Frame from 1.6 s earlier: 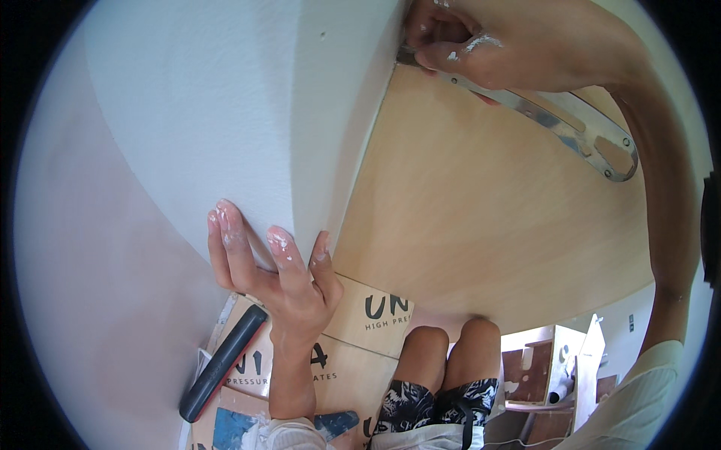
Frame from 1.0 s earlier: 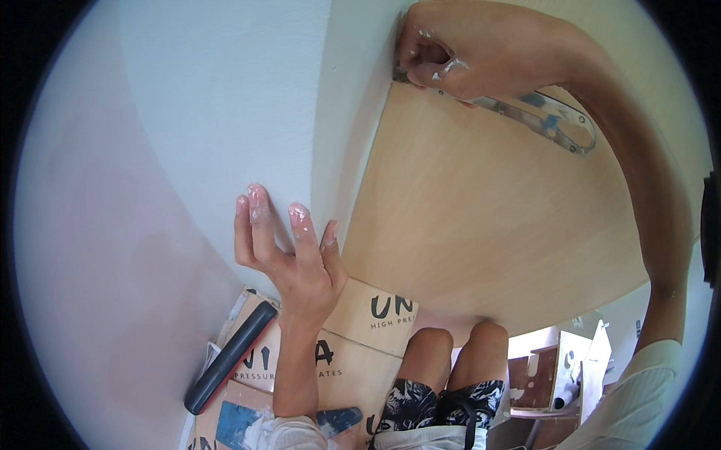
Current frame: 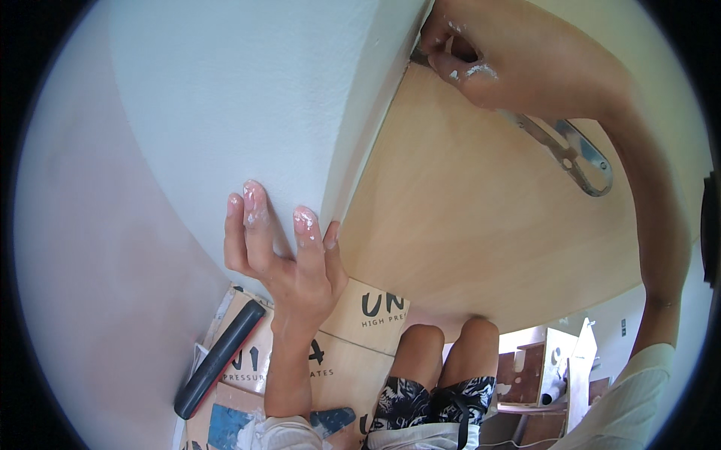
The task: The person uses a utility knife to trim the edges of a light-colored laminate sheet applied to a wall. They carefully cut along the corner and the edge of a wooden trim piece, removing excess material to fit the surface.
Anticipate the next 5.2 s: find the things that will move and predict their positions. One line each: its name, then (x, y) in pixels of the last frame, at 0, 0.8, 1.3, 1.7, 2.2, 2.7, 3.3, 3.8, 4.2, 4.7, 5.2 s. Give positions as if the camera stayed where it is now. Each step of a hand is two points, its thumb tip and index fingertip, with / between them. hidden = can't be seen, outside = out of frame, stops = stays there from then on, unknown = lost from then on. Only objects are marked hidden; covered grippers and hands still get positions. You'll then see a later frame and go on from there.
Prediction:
silver metal utility knife: (516, 117) (521, 114) (518, 116) (517, 116) (518, 112) (515, 119) (512, 113) (515, 110) (520, 111) (480, 160) (498, 143)
left hand: (319, 221)/(306, 196) (323, 227)/(298, 200) (323, 227)/(298, 199) (323, 228)/(298, 200) (324, 226)/(298, 199) (327, 226)/(291, 196) (329, 225)/(291, 193) (328, 225)/(283, 189) (316, 219)/(282, 194) (325, 225)/(282, 192) (328, 227)/(278, 199)
right hand: (477, 77)/(477, 75) (485, 67)/(497, 80) (478, 66)/(507, 83) (477, 61)/(515, 72) (476, 63)/(509, 75) (471, 63)/(514, 81) (472, 58)/(512, 77) (479, 49)/(515, 72) (484, 53)/(516, 78) (434, 92)/(460, 107) (482, 87)/(503, 112)

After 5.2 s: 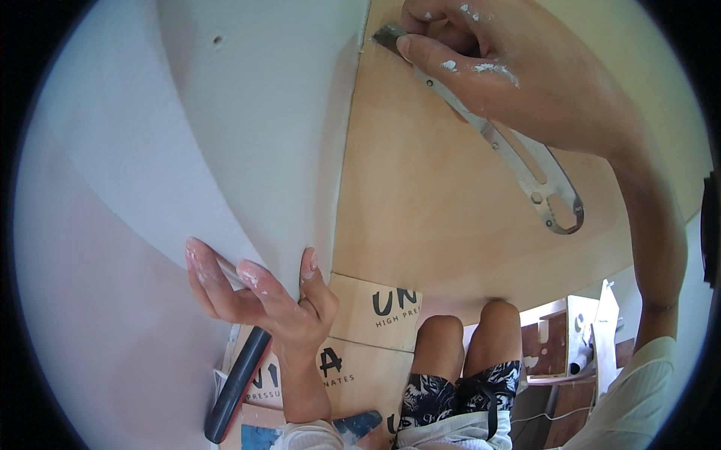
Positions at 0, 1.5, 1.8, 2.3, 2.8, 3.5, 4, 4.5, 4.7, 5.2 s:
silver metal utility knife: (487, 126) (490, 120) (493, 119) (492, 115) (477, 175) (460, 300) (456, 314) (438, 311) (432, 313) (430, 314)
left hand: (307, 251)/(232, 247) (306, 251)/(236, 245) (303, 252)/(229, 246) (291, 248)/(228, 250) (286, 248)/(225, 253) (307, 120)/(314, 91) (300, 67)/(301, 57) (292, 63)/(286, 54) (274, 55)/(275, 51) (274, 48)/(274, 40)
right hand: (455, 57)/(488, 85) (458, 66)/(471, 82) (448, 40)/(436, 41) (422, 62)/(443, 82) (419, 120)/(421, 114) (447, 279)/(439, 273) (445, 299)/(439, 295) (431, 302)/(423, 295) (425, 305)/(419, 300) (423, 309)/(418, 305)

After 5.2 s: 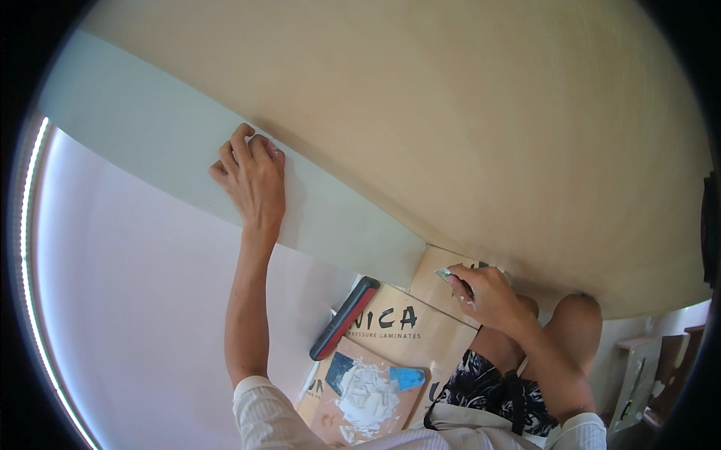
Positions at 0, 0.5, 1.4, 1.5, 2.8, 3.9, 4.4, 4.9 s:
left hand: (266, 147)/(262, 146) (253, 151)/(248, 147) (258, 274)/(219, 263) (260, 279)/(223, 268) (278, 166)/(281, 142) (266, 171)/(270, 143) (270, 173)/(273, 143) (264, 168)/(263, 143)

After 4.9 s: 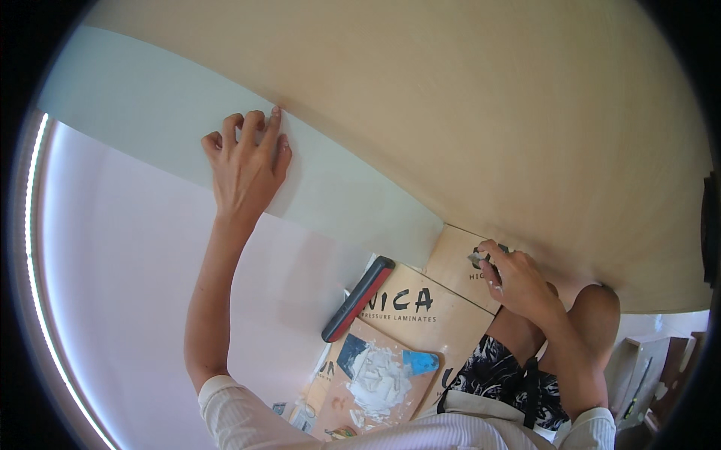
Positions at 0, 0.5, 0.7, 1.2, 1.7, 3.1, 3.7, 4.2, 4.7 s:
silver metal utility knife: (489, 268) (483, 262) (410, 226) (337, 147) (330, 139) (334, 141) (334, 139) (321, 127) (344, 154)
left hand: (277, 138)/(275, 112) (274, 149)/(282, 122) (212, 169)/(208, 141) (213, 176)/(219, 140) (212, 176)/(217, 140) (219, 172)/(226, 140) unknown
right hand: (485, 266)/(485, 254) (473, 259)/(474, 254) (408, 216)/(398, 203) (339, 140)/(325, 127) (340, 135)/(316, 123) (335, 134)/(326, 125) (336, 131)/(324, 118) (325, 119)/(312, 106) (346, 144)/(336, 131)

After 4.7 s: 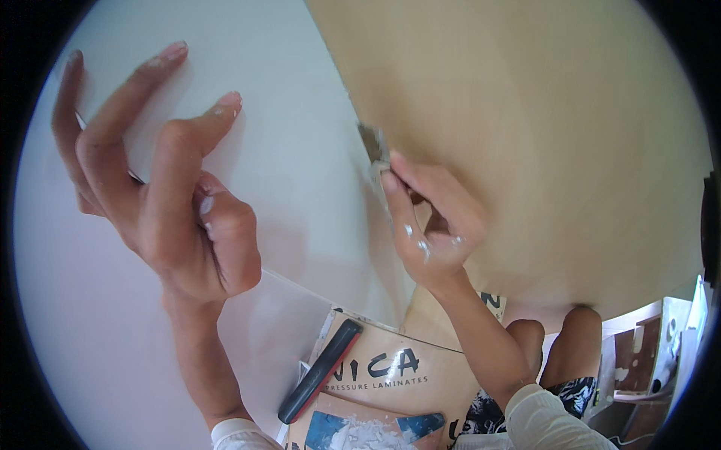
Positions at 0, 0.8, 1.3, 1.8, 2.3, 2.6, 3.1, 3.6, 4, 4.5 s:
silver metal utility knife: (390, 193) (500, 359) (525, 313) (537, 310) (572, 330) (631, 358) (623, 421) outside outside outside
left hand: (204, 162)/(223, 107) (423, 361)/(442, 359) (384, 243)/(366, 183) (339, 194)/(318, 143) (449, 352)/(453, 320) (646, 246)/(665, 222) unknown
right hand: (388, 179)/(391, 157) (487, 351)/(491, 352) (515, 306)/(517, 297) (529, 305)/(531, 295) (563, 331)/(565, 315) (636, 349)/(636, 338) (631, 411)/(634, 410) outside outside outside

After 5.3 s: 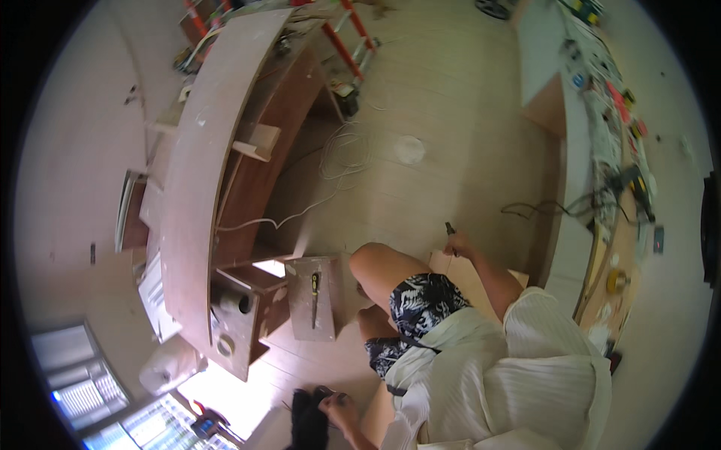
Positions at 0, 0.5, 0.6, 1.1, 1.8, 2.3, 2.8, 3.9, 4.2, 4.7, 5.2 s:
silver metal utility knife: (454, 240) (454, 213) (451, 218) (468, 258) (552, 85) (506, 80) hidden hidden hidden hidden hidden
left hand: (344, 400)/(337, 394) (324, 361)/(322, 354) (307, 355)/(307, 350) (312, 304)/(313, 301) (339, 97)/(343, 97) (344, 91)/(345, 96) (382, 37)/(382, 41) (418, 13)/(413, 15) outside outside outside
right hand: (448, 238)/(446, 240) (446, 216)/(445, 219) (448, 221)/(448, 228) (468, 255)/(466, 261) (551, 81)/(547, 79) (494, 74)/(498, 78) (472, 119)/(466, 122) (507, 62)/(506, 69) (508, 35)/(504, 42) (513, 18)/(514, 25) outside

